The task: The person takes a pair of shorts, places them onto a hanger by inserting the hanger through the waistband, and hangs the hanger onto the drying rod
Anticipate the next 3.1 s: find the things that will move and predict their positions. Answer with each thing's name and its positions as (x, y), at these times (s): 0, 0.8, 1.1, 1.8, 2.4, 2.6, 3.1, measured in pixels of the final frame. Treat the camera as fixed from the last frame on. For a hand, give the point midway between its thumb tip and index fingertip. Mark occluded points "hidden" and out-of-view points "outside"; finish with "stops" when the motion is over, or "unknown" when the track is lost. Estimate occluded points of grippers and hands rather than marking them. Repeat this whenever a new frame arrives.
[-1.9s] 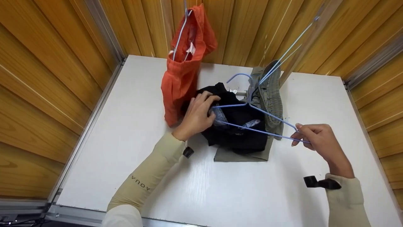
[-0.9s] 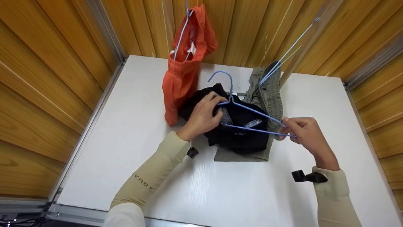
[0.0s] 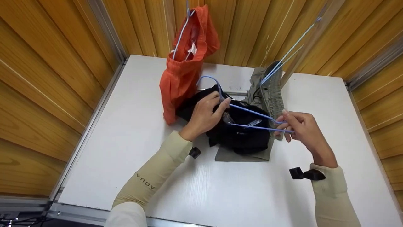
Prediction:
left hand: (231, 107) (226, 104) (226, 104) (224, 103) (222, 103) (222, 104) (219, 106)
right hand: (284, 120) (276, 115) (266, 116) (271, 116) (285, 111) (288, 111) (294, 110)

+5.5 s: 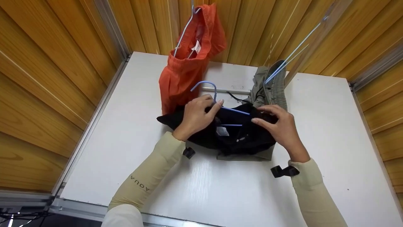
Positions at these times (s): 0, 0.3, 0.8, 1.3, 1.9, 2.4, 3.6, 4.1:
black shorts: (230, 131) (230, 131) (231, 132) (236, 133) (240, 132) (240, 133) (252, 139) (254, 134)
blue wire hanger: (219, 106) (219, 106) (222, 106) (232, 102) (240, 101) (241, 101) (251, 102) (263, 88)
left hand: (220, 111) (220, 110) (224, 111) (221, 109) (216, 109) (217, 108) (226, 102) (225, 99)
right hand: (259, 116) (259, 122) (265, 123) (276, 121) (283, 120) (282, 123) (287, 133) (292, 130)

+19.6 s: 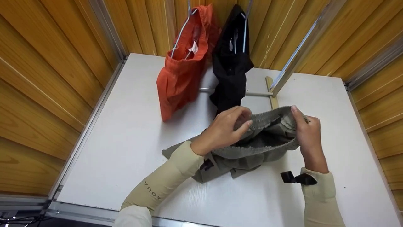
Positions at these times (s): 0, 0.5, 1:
left hand: (255, 121) (267, 108) (273, 95)

